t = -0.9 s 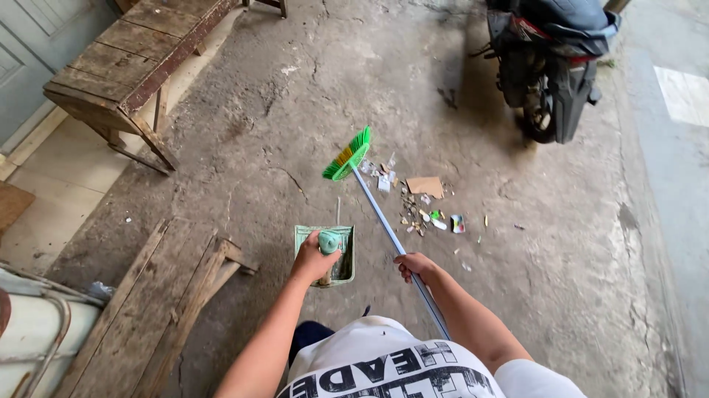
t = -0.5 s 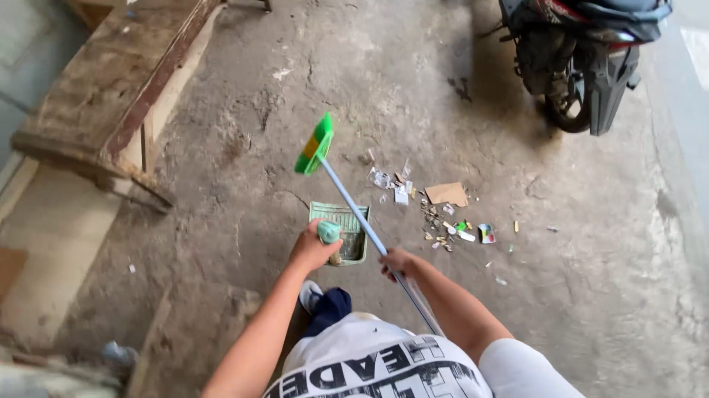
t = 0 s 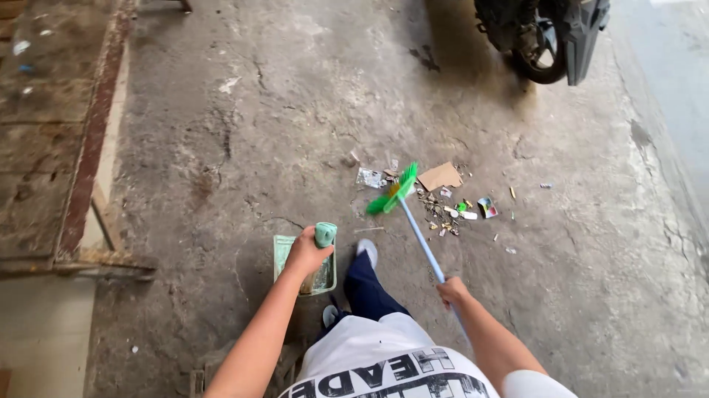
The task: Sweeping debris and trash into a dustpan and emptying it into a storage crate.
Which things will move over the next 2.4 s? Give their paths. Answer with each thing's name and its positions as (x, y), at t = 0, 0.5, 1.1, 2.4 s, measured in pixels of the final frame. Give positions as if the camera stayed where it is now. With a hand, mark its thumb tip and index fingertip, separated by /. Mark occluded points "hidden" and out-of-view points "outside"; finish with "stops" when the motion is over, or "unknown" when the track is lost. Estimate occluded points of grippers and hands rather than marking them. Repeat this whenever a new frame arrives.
green broom with pale blue handle: (417, 231) (348, 153) (427, 190) (477, 216)
mint green long-handled dustpan: (307, 261) (315, 160) (351, 123) (413, 131)
pile of litter and cardboard scraps: (434, 197) (434, 197) (440, 187) (457, 147)
left hand: (332, 246)/(326, 231) (324, 174)/(323, 167) (346, 153)/(359, 142) (400, 143)/(411, 136)
right hand: (436, 288)/(435, 287) (377, 201)/(377, 202) (421, 247)/(418, 248) (449, 244)/(448, 252)

